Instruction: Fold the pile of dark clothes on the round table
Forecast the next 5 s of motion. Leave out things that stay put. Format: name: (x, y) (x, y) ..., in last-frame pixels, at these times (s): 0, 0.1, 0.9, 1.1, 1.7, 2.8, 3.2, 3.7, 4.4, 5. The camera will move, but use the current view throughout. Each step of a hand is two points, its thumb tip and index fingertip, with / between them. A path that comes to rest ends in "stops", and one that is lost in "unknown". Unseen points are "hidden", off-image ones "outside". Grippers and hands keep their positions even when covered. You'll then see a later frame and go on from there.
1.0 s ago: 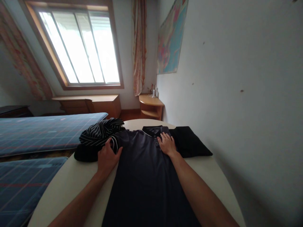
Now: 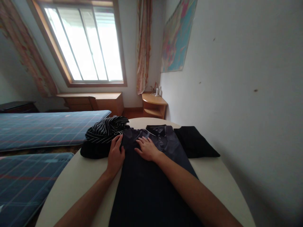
dark navy polo shirt: (150, 174) (150, 173) (150, 167) (151, 169) (151, 168) (149, 168) (148, 168) (152, 169) (165, 169) (164, 169)
left hand: (122, 146)/(123, 134) (123, 146)/(125, 135) (132, 155)/(141, 146) (133, 156)/(139, 146) (130, 153)/(135, 153) (126, 150)/(127, 147) (129, 150)/(128, 147) (136, 148)/(134, 148) (159, 155)/(162, 152) (158, 155)/(157, 145)
right hand: (135, 149)/(136, 141) (137, 143)/(138, 136) (136, 131)/(140, 136) (141, 139)/(141, 133) (141, 134)/(143, 132) (131, 142)/(134, 135) (128, 137)/(135, 131) (138, 136)/(136, 130) (155, 138)/(153, 130) (161, 147)/(161, 141)

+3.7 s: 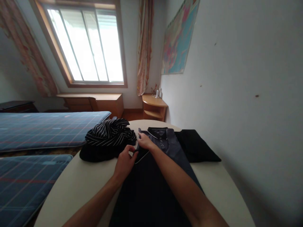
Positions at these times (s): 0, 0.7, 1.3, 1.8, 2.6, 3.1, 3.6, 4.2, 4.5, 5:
dark navy polo shirt: (152, 173) (166, 174) (164, 174) (164, 175) (163, 176) (165, 187) (164, 187) (164, 183) (166, 183) (167, 186)
left hand: (136, 152)/(134, 152) (159, 159)/(162, 156) (158, 158)/(158, 149) (150, 176)/(148, 170) (135, 195)/(136, 199) (137, 204)/(133, 200) outside/(152, 216) outside/(152, 217) outside/(164, 226) outside
right hand: (139, 139)/(136, 133) (156, 141)/(154, 133) (162, 151)/(162, 144) (162, 152)/(158, 145) (153, 212)/(145, 196) outside (164, 162)/(161, 158) (162, 155)/(157, 149) (163, 153)/(160, 149) (164, 162)/(160, 156)

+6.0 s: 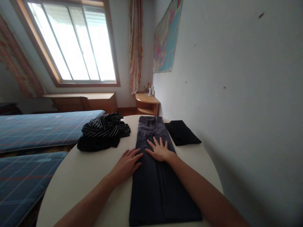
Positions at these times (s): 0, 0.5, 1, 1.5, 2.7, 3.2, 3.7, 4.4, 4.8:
dark navy polo shirt: (156, 164) (154, 152) (155, 155) (153, 156) (154, 157) (154, 158) (156, 165) (156, 159) (155, 159)
left hand: (140, 164)/(143, 155) (136, 159)/(141, 153) (133, 160)/(141, 153) (152, 183)/(160, 182) (157, 187)/(157, 186) (158, 187)/(161, 186) (156, 208)/(167, 188) unknown
right hand: (145, 149)/(148, 140) (143, 170)/(139, 164) (133, 215)/(130, 216) (157, 155)/(155, 156) (153, 153)/(149, 149) (154, 153)/(151, 148) (156, 158)/(153, 155) (150, 139)/(151, 138) (151, 139)/(151, 138)

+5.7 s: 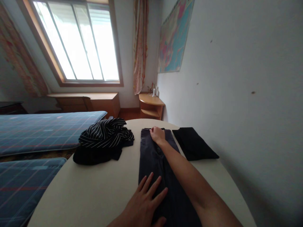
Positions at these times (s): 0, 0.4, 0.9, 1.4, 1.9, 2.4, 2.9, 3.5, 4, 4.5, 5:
dark navy polo shirt: (157, 169) (156, 167) (155, 167) (162, 175) (161, 172) (159, 173) (161, 176) (161, 179) (161, 186) (163, 195) (162, 193)
left hand: (160, 223)/(169, 189) (163, 220)/(168, 189) (158, 205)/(168, 190) (160, 224)/(169, 190) (158, 209)/(167, 189) (162, 223)/(169, 193) (163, 222)/(169, 193) (161, 225)/(166, 194) outside/(166, 202) outside outside
right hand: (151, 130)/(152, 131) (142, 129)/(145, 129) (142, 129)/(143, 131) (142, 146)/(143, 140) (141, 145)/(145, 137) (161, 145)/(159, 137) (160, 156)/(160, 147) (167, 193)/(162, 176) outside/(162, 208) outside outside

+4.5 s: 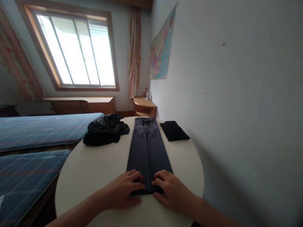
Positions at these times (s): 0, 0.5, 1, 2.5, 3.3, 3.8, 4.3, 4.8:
dark navy polo shirt: (148, 150) (148, 151) (147, 149) (146, 148) (146, 164) (146, 167) (147, 156) (147, 166)
left hand: (138, 203)/(147, 191) (139, 183)/(144, 183) (129, 184)/(136, 183) (133, 155)/(136, 152) (129, 168)/(133, 166) (128, 170)/(133, 169) (134, 141)/(137, 140) (136, 152)/(137, 149)
right hand: (156, 197)/(152, 186) (151, 190)/(151, 185) (162, 186)/(153, 177) (158, 156)/(155, 151) (157, 166)/(155, 165) (158, 170)/(156, 168) (157, 141)/(156, 141) (157, 151)/(156, 150)

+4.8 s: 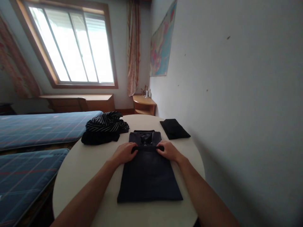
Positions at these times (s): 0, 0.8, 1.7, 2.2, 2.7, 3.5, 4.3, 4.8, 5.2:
dark navy polo shirt: (148, 165) (147, 170) (147, 176) (147, 174) (147, 172) (145, 166) (147, 164) stops
left hand: (136, 151)/(137, 148) (132, 147)/(134, 145) (130, 142)/(132, 140) (129, 141)/(129, 137) (129, 142)/(129, 136) (148, 160)/(146, 149) (145, 158)/(146, 148) (158, 177)/(159, 157) (152, 161)/(153, 151)
right hand: (158, 150)/(156, 149) (156, 146)/(154, 145) (158, 143)/(155, 141) (158, 138)/(155, 135) (158, 140)/(154, 136) (144, 145)/(146, 140) (149, 146)/(152, 141) (161, 143)/(163, 138) (166, 143)/(170, 145)

